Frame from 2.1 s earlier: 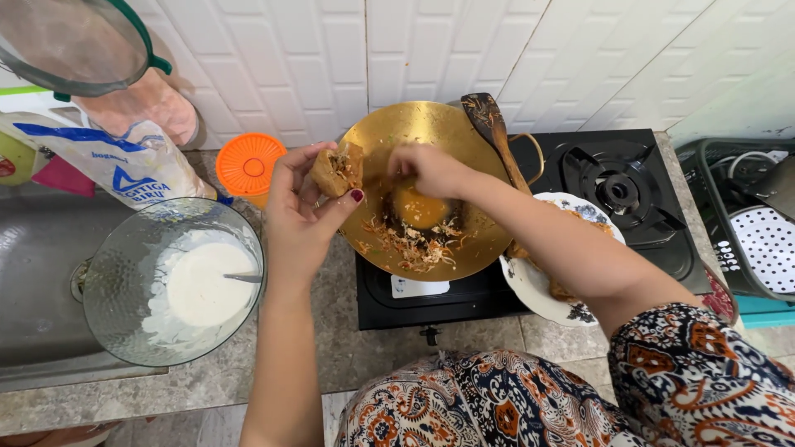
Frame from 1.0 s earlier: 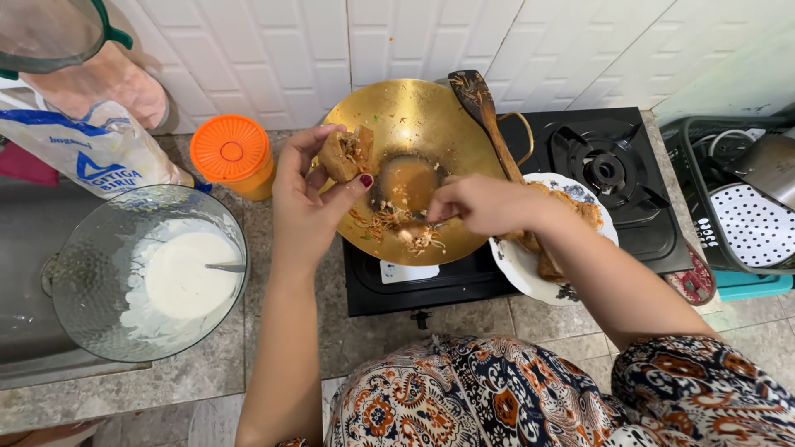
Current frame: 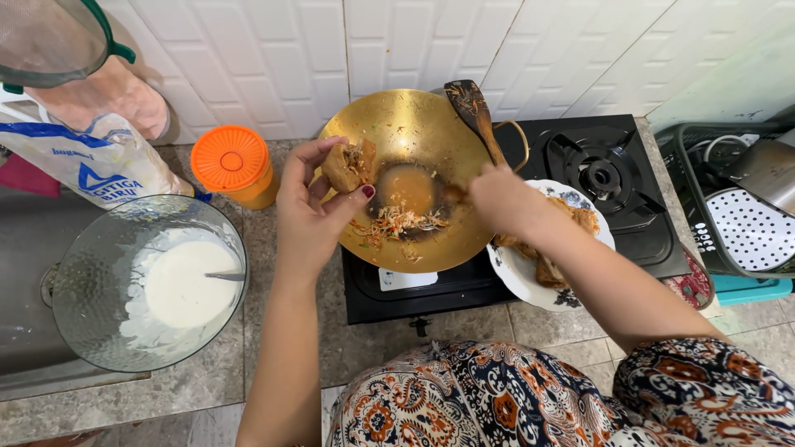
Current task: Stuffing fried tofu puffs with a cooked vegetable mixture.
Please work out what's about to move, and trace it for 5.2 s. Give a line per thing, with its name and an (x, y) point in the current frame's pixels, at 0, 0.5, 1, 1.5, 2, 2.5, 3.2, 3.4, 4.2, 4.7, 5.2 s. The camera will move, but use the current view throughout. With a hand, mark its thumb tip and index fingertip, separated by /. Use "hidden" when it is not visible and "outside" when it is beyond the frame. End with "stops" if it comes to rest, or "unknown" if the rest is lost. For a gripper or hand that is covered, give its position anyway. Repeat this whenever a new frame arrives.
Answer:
stuffed fried tofu puff: (349, 165) (346, 164) (359, 177) (385, 187) (389, 187) (386, 181) (386, 186) (386, 183) (387, 188) (384, 180) (389, 186)
small metal spoon: (456, 194) (408, 231) (427, 173) (411, 172) (413, 176) (416, 175) (453, 151) (443, 157) (421, 165) stops
left hand: (369, 191)/(336, 145) (366, 192)/(332, 145) (378, 201)/(349, 159) (401, 211)/(373, 168) (405, 214)/(379, 168) (399, 208)/(371, 167) (397, 214)/(374, 166) (398, 212)/(374, 166) (400, 215)/(380, 168) (396, 207)/(375, 162) (403, 214)/(381, 165)
right hand: (490, 203)/(480, 193) (454, 226)/(422, 229) (491, 183)/(458, 174) (451, 191)/(429, 166) (479, 181)/(438, 169) (487, 196)/(439, 174) (534, 143)/(487, 138) (509, 157)/(471, 148) (505, 167)/(451, 156) (508, 165)/(463, 154) (508, 168)/(459, 150)

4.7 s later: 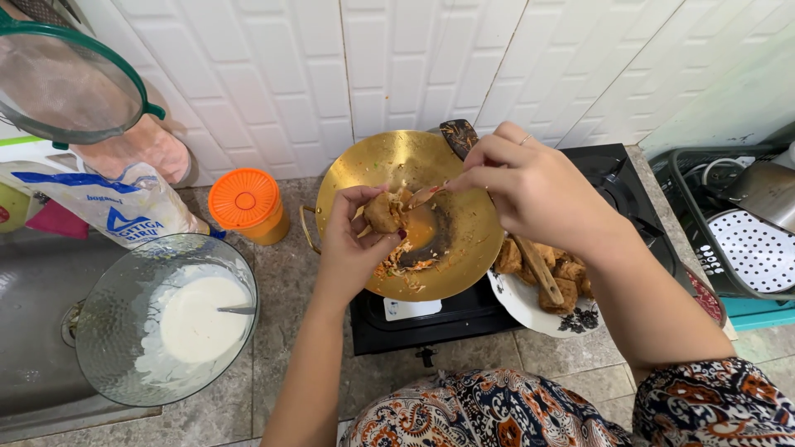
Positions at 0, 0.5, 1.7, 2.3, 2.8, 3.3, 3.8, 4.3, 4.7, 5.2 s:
stuffed fried tofu puff: (386, 211) (391, 216) (412, 222) (511, 181) (582, 238) (586, 232) (577, 240) (553, 252) stops
small metal spoon: (427, 194) (422, 193) (417, 190) (527, 157) (607, 206) (614, 200) (591, 206) (593, 221) (575, 175) (478, 192)
fried tofu puff: hidden hidden hidden hidden hidden hidden (554, 296) (541, 294) (464, 225) (383, 226)
left hand: (398, 236)/(377, 196) (405, 242)/(383, 198) (430, 241)/(414, 206) (425, 237)/(412, 204) (551, 309)/(546, 291) (559, 301)/(550, 282) (546, 308)/(542, 307) (530, 294)/(520, 281) (460, 218)/(428, 193) (374, 208)/(368, 203)
right hand: (497, 196)/(456, 187) (498, 198)/(452, 183) (440, 218)/(430, 207) (536, 181)/(537, 171) (615, 230)/(614, 226) (621, 226)/(622, 222) (603, 231)/(603, 227) (594, 245)/(602, 235) (584, 203)/(573, 195) (490, 209)/(494, 210)

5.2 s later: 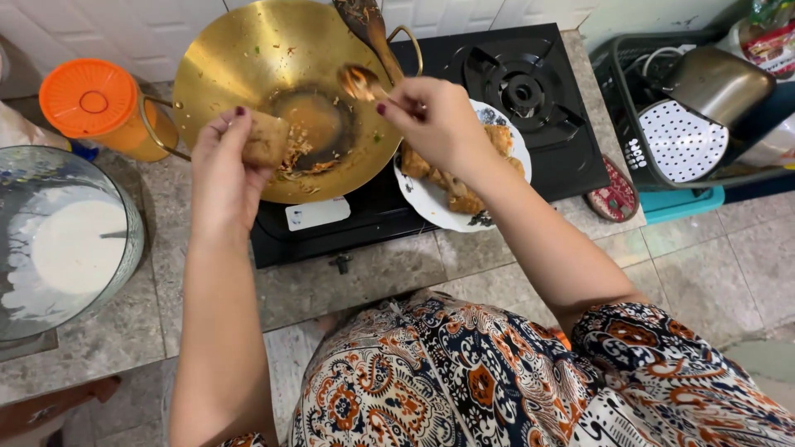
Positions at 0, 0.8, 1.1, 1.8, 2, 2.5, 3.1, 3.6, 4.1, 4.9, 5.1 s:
small metal spoon: (368, 87) (430, 244) (430, 244) (267, 61) (293, 35) (382, 69) (397, 101) (322, 63) (296, 51) (306, 64) (295, 112)
fried tofu puff: (262, 139) (248, 114) (229, 129) (241, 155) (236, 123) (177, 122) (294, 135) (263, 121) (253, 199) stops
wooden spatula: (388, 60) (388, 60) (388, 60) (388, 60) (388, 60) (387, 84) (334, 94) (230, 122) (211, 200) (202, 215) (201, 214)
left hand: (240, 115)/(240, 111) (288, 146)/(234, 92) (270, 160)/(218, 100) (288, 186)/(236, 133) (270, 155)/(206, 103) (204, 151)/(132, 110) (299, 157)/(304, 123) (256, 130)/(264, 95) (249, 207)/(261, 178) (244, 213)/(260, 184) (242, 212)/(257, 180)
right hand: (384, 108)/(391, 109) (427, 245)/(429, 237) (413, 242)/(418, 236) (258, 140)/(257, 126) (266, 115)/(272, 114) (382, 104)/(410, 89) (359, 151)/(373, 127) (352, 119)/(332, 97) (344, 85)/(315, 51) (352, 103)/(325, 68) (336, 150)/(297, 115)

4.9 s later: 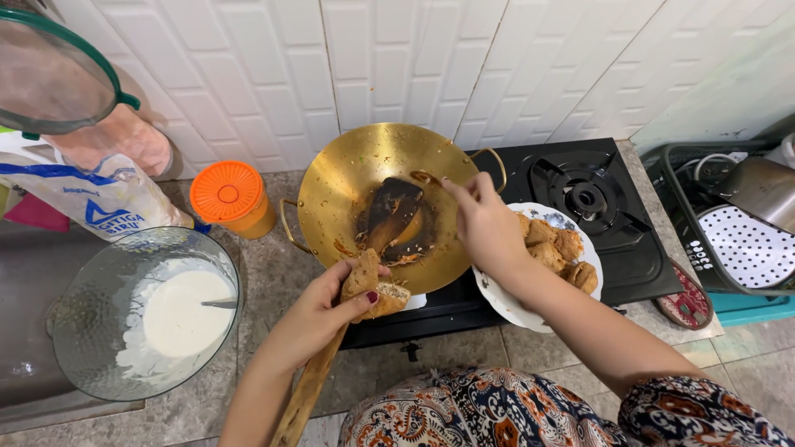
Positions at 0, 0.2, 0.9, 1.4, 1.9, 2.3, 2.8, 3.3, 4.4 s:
small metal spoon: (430, 179) (420, 216) (450, 152) (427, 181) (421, 189) (447, 191) (472, 171) (460, 146) (413, 250)
fried tofu puff: (374, 287) (375, 286) hidden hidden hidden (111, 298) hidden hidden (310, 263)
wooden spatula: (350, 299) (350, 298) (348, 250) (357, 273) (357, 285) (61, 347) hidden hidden hidden
left hand: (373, 297)/(382, 271) (372, 296)/(380, 268) (353, 303)/(348, 276) (346, 314)/(350, 276) (346, 322)/(350, 286) (106, 313)/(114, 285) unknown
right hand: (462, 209)/(445, 183) (450, 248)/(423, 220) (485, 197)/(462, 166) (470, 205)/(440, 180) (456, 203)/(432, 186) (484, 202)/(463, 189) (500, 199)/(492, 181) (486, 185)/(473, 153) (438, 258)/(420, 247)

